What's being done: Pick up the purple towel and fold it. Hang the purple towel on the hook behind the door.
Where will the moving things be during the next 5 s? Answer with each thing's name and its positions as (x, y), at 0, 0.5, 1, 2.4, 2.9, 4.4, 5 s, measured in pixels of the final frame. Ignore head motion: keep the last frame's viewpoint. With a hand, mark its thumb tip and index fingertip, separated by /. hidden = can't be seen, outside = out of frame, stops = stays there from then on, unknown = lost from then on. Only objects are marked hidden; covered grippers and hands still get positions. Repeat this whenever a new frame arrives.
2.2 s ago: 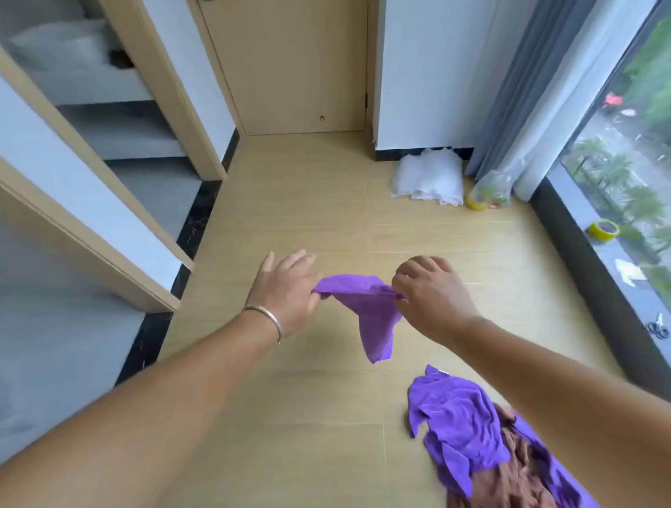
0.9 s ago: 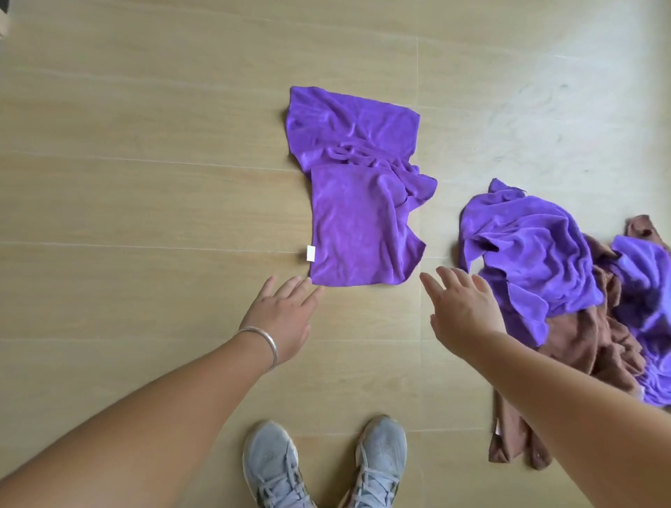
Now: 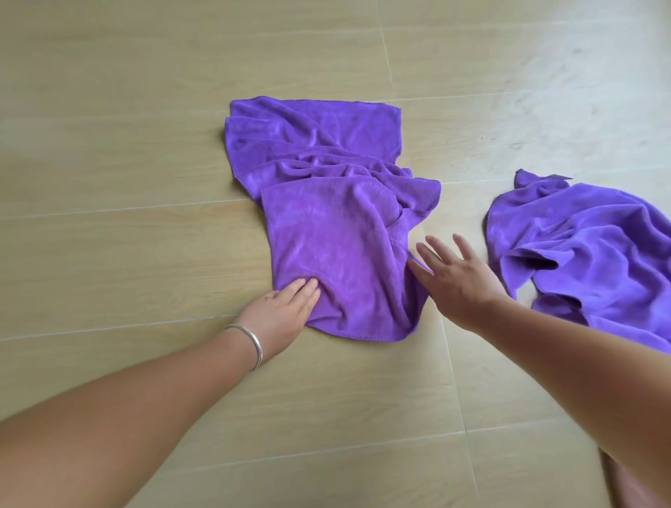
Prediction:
purple towel: (330, 215) (324, 257) (282, 451) (322, 320) (317, 265) hidden hidden
left hand: (295, 308)/(312, 287) (168, 450)/(190, 448) outside (274, 321)/(264, 278) (271, 281)/(268, 244) unknown
right hand: (432, 280)/(409, 253) (553, 427)/(506, 369) unknown

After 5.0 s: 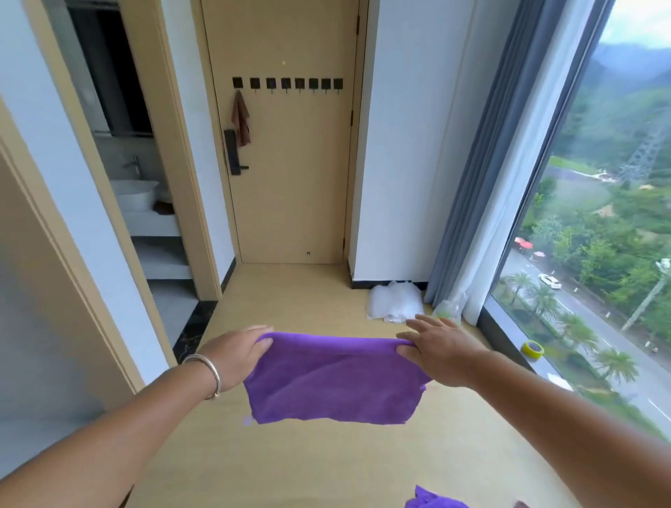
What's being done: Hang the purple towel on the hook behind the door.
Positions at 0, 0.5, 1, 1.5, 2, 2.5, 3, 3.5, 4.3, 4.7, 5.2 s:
purple towel: (335, 379) (345, 294) (353, 278) (330, 238) (288, 190) (283, 173) (287, 151) (268, 143) (263, 132) (263, 127) (254, 121)
left hand: (269, 338)/(273, 325) (262, 177)/(263, 162) (251, 163)/(257, 154) (250, 149)/(253, 140) (237, 132)/(242, 128) (239, 128)/(240, 126) (249, 121)/(250, 118) (237, 114)/(239, 111) (238, 111)/(238, 109) (240, 111)/(240, 108) (236, 98)/(235, 96)
right hand: (399, 346)/(394, 334) (440, 213)/(430, 201) (438, 164)/(447, 193) (388, 148)/(397, 170) (330, 135)/(341, 151) (311, 129)/(320, 139) (310, 122)/(317, 130) (288, 112)/(295, 119) (279, 110)/(284, 115) (277, 109)/(282, 114) (269, 98)/(273, 102)

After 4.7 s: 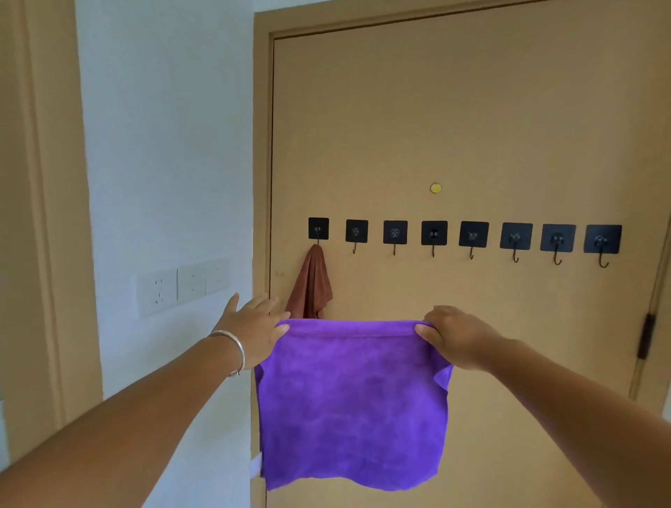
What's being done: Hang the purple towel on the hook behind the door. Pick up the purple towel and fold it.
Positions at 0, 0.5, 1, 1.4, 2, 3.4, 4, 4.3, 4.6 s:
purple towel: (353, 403) (335, 329) (338, 289) (338, 290) (348, 311) (384, 290) hidden hidden hidden
left hand: (283, 323)/(290, 306) (297, 265)/(300, 256) (317, 248)/(321, 244) (318, 244)/(317, 242) (337, 283)/(342, 284) (547, 293)/(563, 263) outside unknown
right hand: (417, 325)/(433, 340) (387, 267)/(397, 278) (386, 241)/(379, 238) (379, 246)/(370, 242) (364, 283)/(362, 275) (597, 314)/(620, 282) unknown

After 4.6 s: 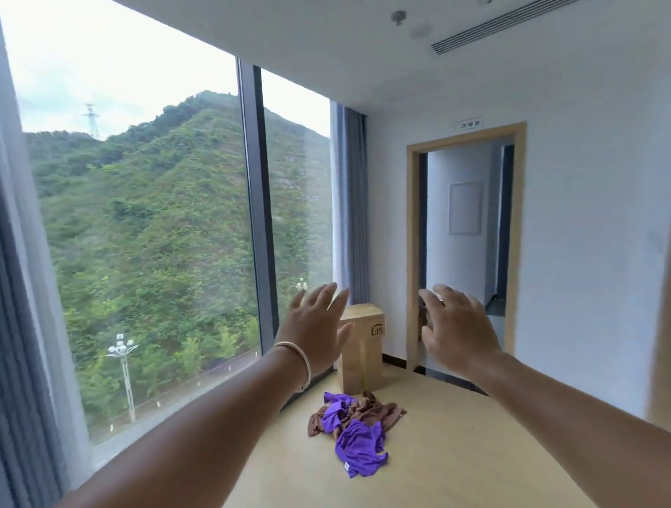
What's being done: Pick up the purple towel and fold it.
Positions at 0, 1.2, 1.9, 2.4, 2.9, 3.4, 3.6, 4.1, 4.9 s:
left hand: (353, 321)/(347, 283) (481, 280)/(477, 259) (535, 262)/(532, 245) (552, 263)/(550, 248) (541, 243)/(538, 231) (503, 247)/(499, 238) (480, 245)/(475, 237) (427, 251)/(420, 244) (363, 279)/(355, 273)
right hand: (426, 324)/(422, 292) (531, 288)/(531, 267) (580, 267)/(581, 251) (589, 267)/(591, 253) (567, 246)/(569, 235) (526, 247)/(524, 239) (501, 245)/(498, 238) (440, 250)/(435, 243) (374, 274)/(366, 269)

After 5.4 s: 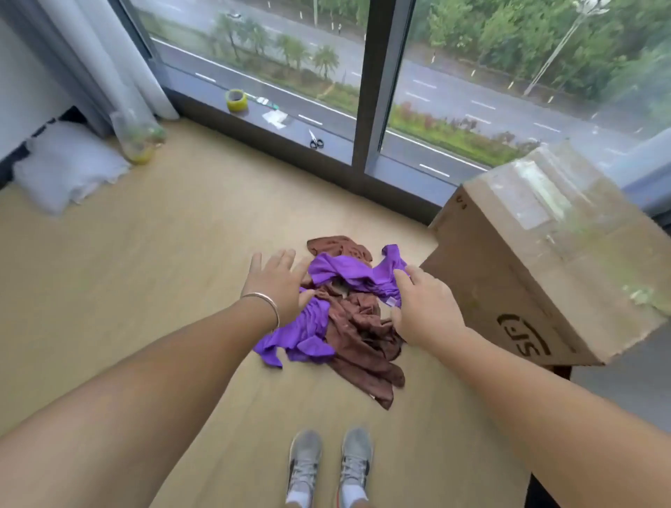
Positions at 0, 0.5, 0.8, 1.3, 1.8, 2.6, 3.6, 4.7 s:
purple towel: (299, 335) (299, 335) (299, 335) (299, 335) (271, 338) (286, 313) outside (220, 487)
left hand: (313, 286)/(307, 251) (285, 364)/(279, 345) (267, 372)/(255, 361) (236, 346)/(240, 327) (263, 341)/(263, 319) (300, 284)/(301, 271) (94, 380)/(20, 356) outside
right hand: (393, 305)/(397, 272) (344, 360)/(344, 338) (324, 369)/(324, 352) (270, 345)/(257, 336) (277, 325)/(280, 322) (304, 264)/(303, 263) (17, 336)/outside (307, 491)/(286, 476)

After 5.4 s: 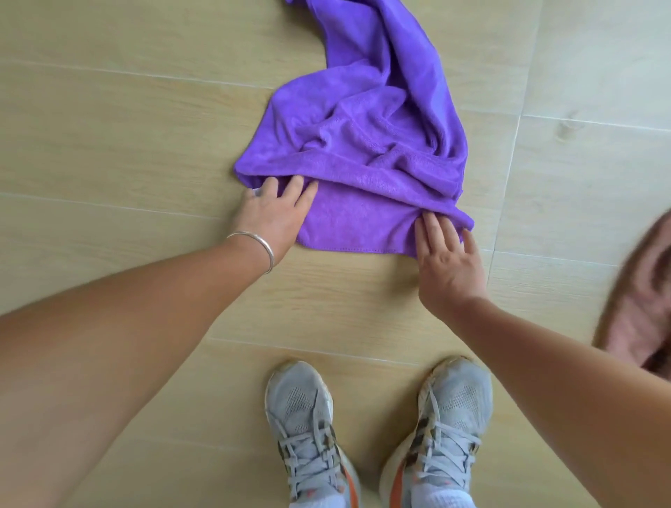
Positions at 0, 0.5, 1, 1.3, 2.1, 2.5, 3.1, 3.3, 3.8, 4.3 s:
purple towel: (367, 136) (359, 131) hidden hidden hidden (436, 213) (375, 234) (377, 210) (371, 148) (376, 104)
left hand: (282, 218)/(310, 180) (252, 259)/(257, 241) unknown
right hand: (427, 267)/(423, 219) (482, 247)/(472, 236) unknown

